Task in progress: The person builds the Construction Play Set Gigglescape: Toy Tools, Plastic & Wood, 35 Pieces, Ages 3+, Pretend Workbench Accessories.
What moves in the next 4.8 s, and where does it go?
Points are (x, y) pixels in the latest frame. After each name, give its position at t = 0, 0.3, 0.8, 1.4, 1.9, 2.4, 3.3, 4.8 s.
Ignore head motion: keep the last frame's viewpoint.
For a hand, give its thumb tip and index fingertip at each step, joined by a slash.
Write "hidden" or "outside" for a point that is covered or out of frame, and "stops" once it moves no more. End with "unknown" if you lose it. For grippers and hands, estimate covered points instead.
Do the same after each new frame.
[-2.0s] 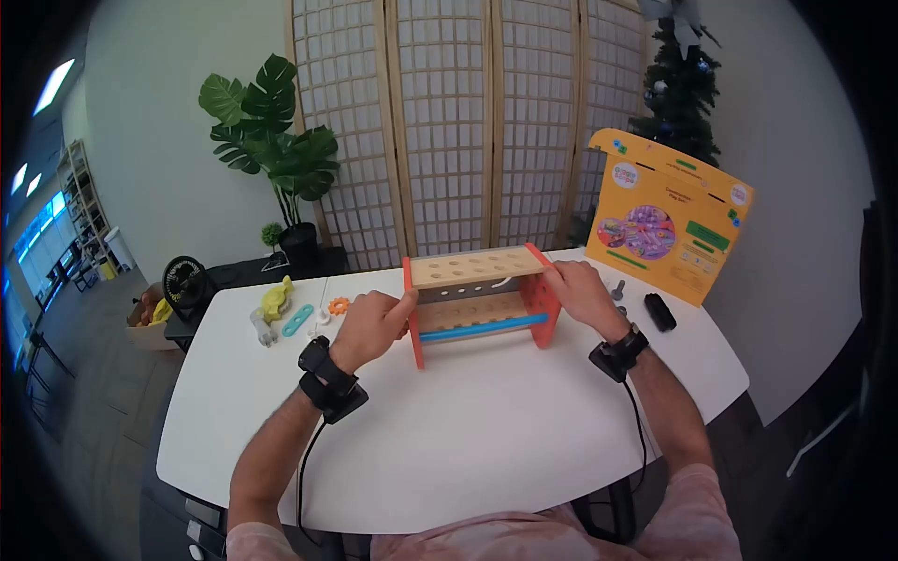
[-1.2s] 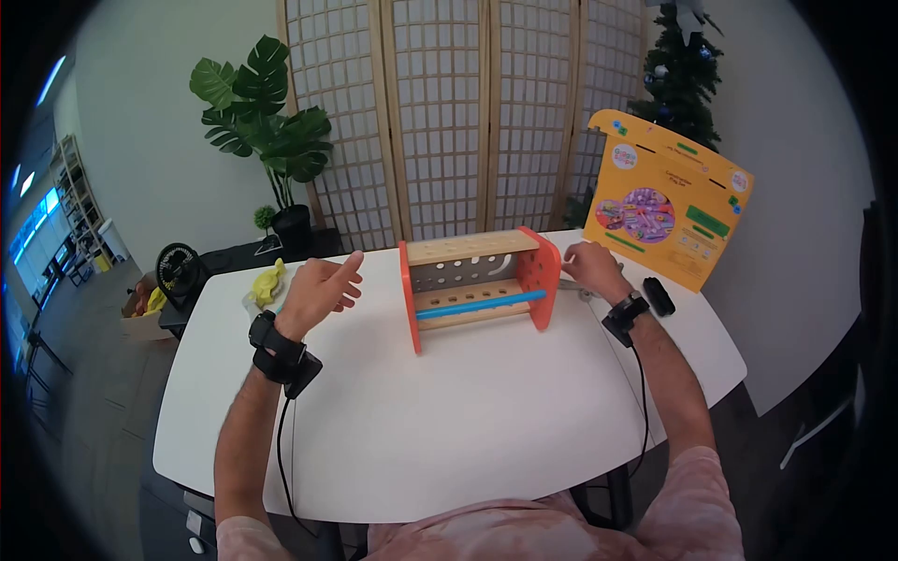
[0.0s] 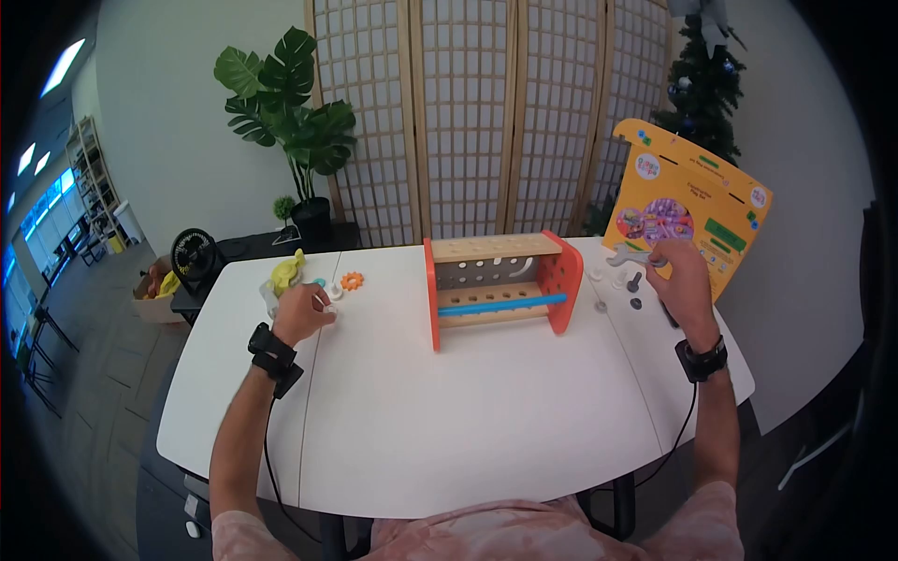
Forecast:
gray toy wrench: (633, 257) (596, 252) (482, 328) (472, 348) (478, 350) (490, 362) (487, 363) (451, 309)
white toy nut: (331, 310) (379, 298) (438, 340) (447, 315) (458, 312) (471, 332) (469, 336) hidden
white toy bolt: (335, 290) (335, 290) (335, 290) (335, 290) (333, 289) (331, 288) (409, 293) (420, 294)
left hand: (331, 315)/(322, 305) (377, 304)/(370, 286) (429, 352)/(432, 308) (414, 297)/(431, 286) (367, 253)/(368, 243) (330, 291)/(325, 281) (409, 292)/(407, 282) (418, 295)/(418, 290)
right hand: (650, 269)/(655, 261) (631, 270)/(640, 265) (534, 334)/(541, 324) (496, 381)/(486, 373) (503, 373)/(493, 378) (516, 382)/(510, 385) (510, 377)/(505, 381) (452, 318)/(449, 314)

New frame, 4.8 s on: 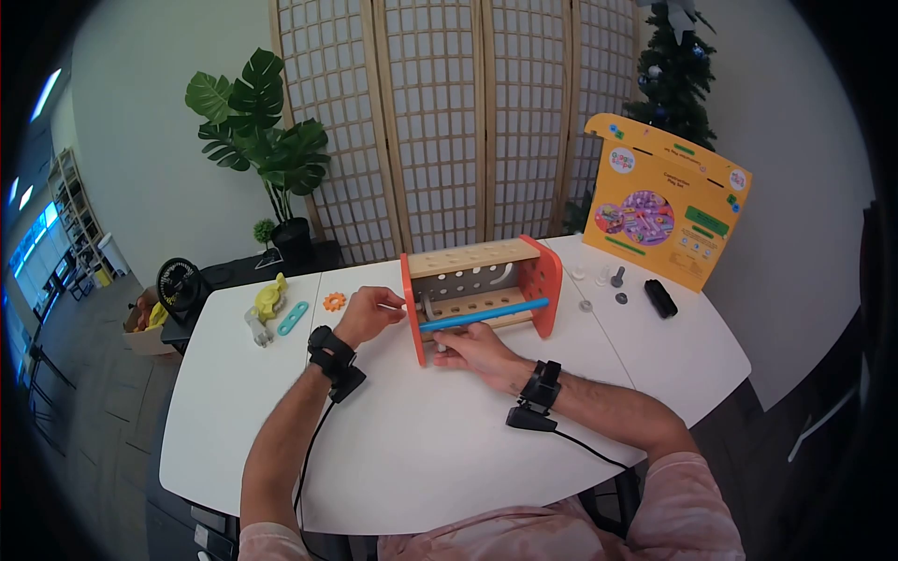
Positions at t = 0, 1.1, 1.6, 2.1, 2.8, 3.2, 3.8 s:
left hand: (400, 310)/(401, 305) (398, 306)/(398, 299) (399, 308)/(393, 289) (398, 310)/(402, 288) stops

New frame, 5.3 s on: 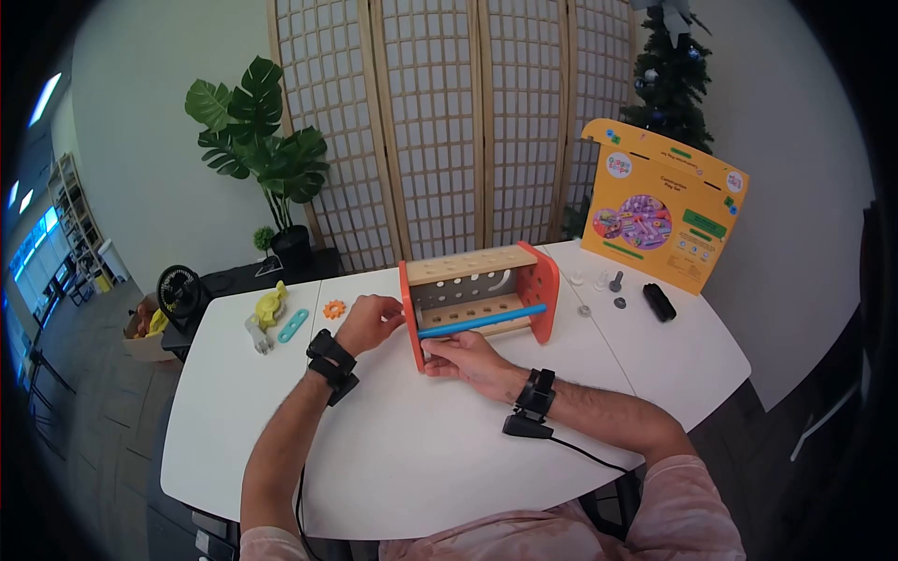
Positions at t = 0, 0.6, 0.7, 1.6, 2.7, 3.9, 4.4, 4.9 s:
gray toy wrench: (422, 331) (421, 331) (422, 330) (434, 340) (422, 343) (427, 365) (443, 338) (451, 345)
left hand: (402, 315)/(403, 308) (402, 316)/(400, 312) (402, 317)/(400, 311) (400, 319)/(401, 313) (399, 316)/(398, 311) (355, 286)/(364, 297) (443, 363)/(444, 355) (443, 364)/(441, 337)
right hand: (427, 340)/(422, 341) (425, 339)/(422, 342) (425, 339)/(422, 342) (441, 348)/(433, 348) (425, 349)/(421, 349) (461, 394)/(443, 391) (469, 383)/(452, 377) (561, 336)/(555, 331)

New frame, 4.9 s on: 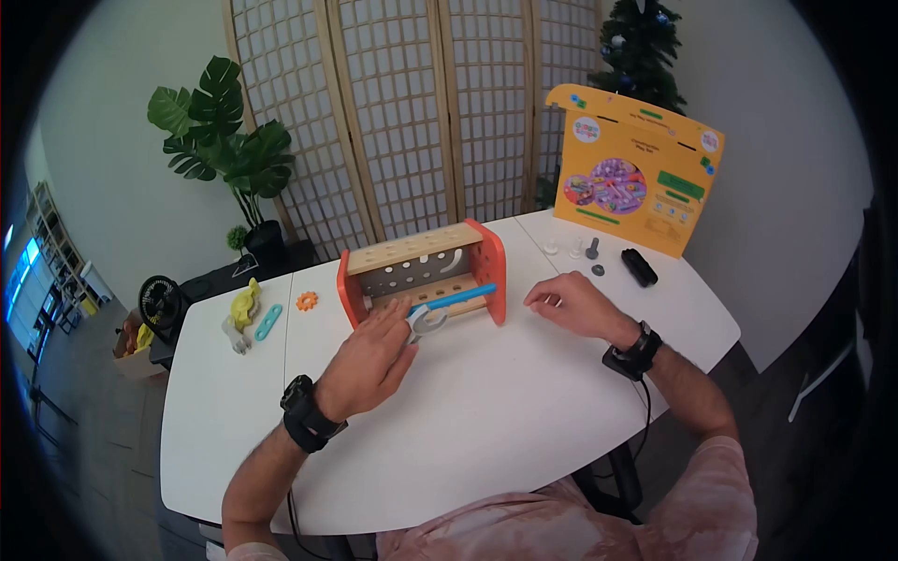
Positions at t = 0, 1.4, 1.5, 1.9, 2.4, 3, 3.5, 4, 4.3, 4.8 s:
wooden toy workbench with red sides: (422, 279) (422, 279) (422, 279) (422, 279) (422, 279) (411, 288) (404, 290) stops
gray toy wrench: (418, 327) (421, 359) (423, 360) (436, 369) (435, 368) (428, 357) (422, 352) (426, 347) (424, 347) (430, 321)
dark gray toy nut: (598, 269) (538, 258) (518, 268) (444, 327) (443, 328) (433, 317) (424, 313) (428, 311) (425, 308) (428, 288)
dark gray toy bolt: (592, 250) (592, 250) (592, 250) (592, 250) (592, 250) (592, 250) (593, 250) (593, 251) (601, 213) (511, 163)
left hand: (411, 347)/(407, 320) (421, 365)/(431, 378) (424, 367)/(434, 378) (439, 382)/(452, 383) (438, 377)/(452, 381) (430, 357)/(444, 360) (425, 351)/(440, 353) (428, 348)/(445, 351) (427, 344)/(442, 342) (429, 327)/(445, 318)
right hand: (534, 308)/(528, 305) (545, 261)/(551, 256) (524, 272)/(531, 265) (463, 343)/(459, 324) (460, 326)/(453, 284) (482, 268)/(469, 237) (540, 209)/(536, 189) (591, 251)/(600, 235) (591, 216)/(594, 206) (515, 167)/(512, 154)

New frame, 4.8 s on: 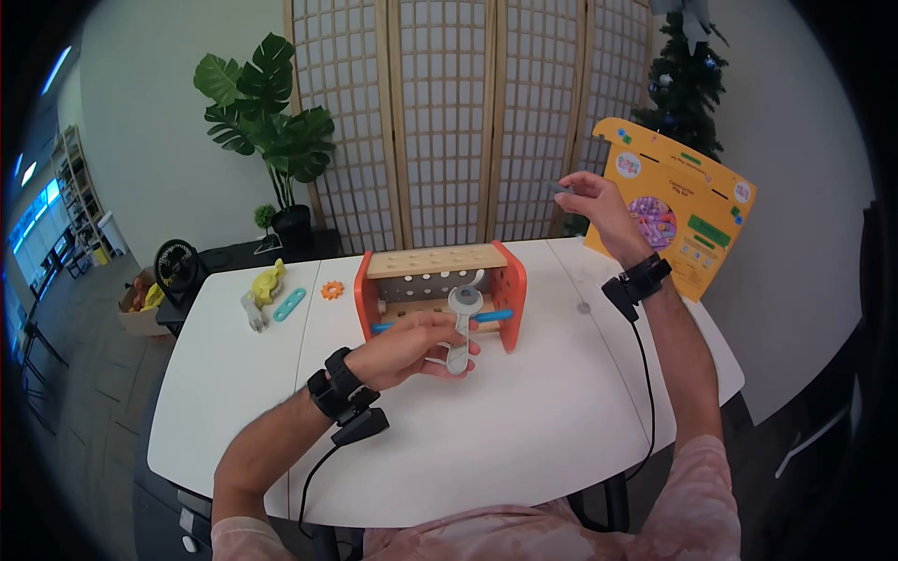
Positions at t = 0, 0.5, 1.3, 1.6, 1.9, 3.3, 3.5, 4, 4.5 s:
gray toy wrench: (462, 328) (462, 303) (462, 298) (463, 296) (461, 293) (456, 282) stops
dark gray toy nut: (467, 296) (461, 276) hidden hidden hidden hidden hidden hidden hidden
dark gray toy bolt: (561, 188) (468, 223) (457, 243) stops
left hand: (461, 334)/(475, 327) (464, 309)/(474, 307) (460, 291)/(464, 295) (461, 289)/(464, 294) (460, 289)/(465, 290) (452, 266)/(464, 267) stops
right hand: (561, 192)/(560, 179) (472, 218)/(473, 204) (456, 240)/(450, 226) (454, 250)/(449, 236) (459, 243)/(450, 241) (438, 229)/(453, 229) (436, 225)/(456, 226) (437, 231)/(462, 231) (439, 233)/(459, 234)

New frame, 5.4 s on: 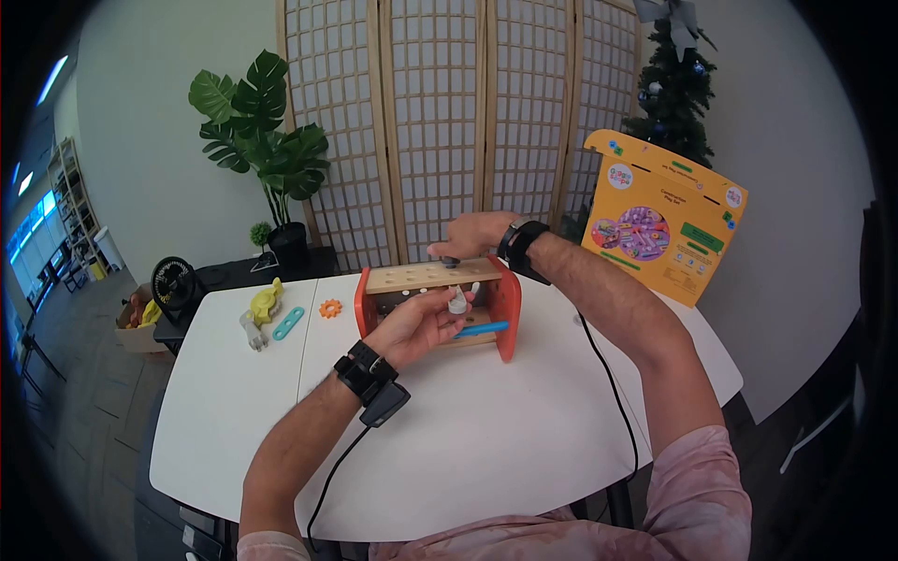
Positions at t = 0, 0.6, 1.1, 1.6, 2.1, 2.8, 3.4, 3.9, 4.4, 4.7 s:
gray toy wrench: (457, 300) (458, 301) (458, 302) (459, 302) (459, 301) (443, 363) (495, 428) (612, 298) (613, 324) hidden
right hand: (440, 250)/(459, 253) (438, 252)/(459, 252) (438, 255)/(460, 255) (441, 262)/(460, 264) (440, 261)/(455, 264) (501, 320)/(494, 315) (509, 443)/(491, 422) (608, 297)/(613, 297) (604, 320)/(616, 316) (546, 279)/(551, 303)

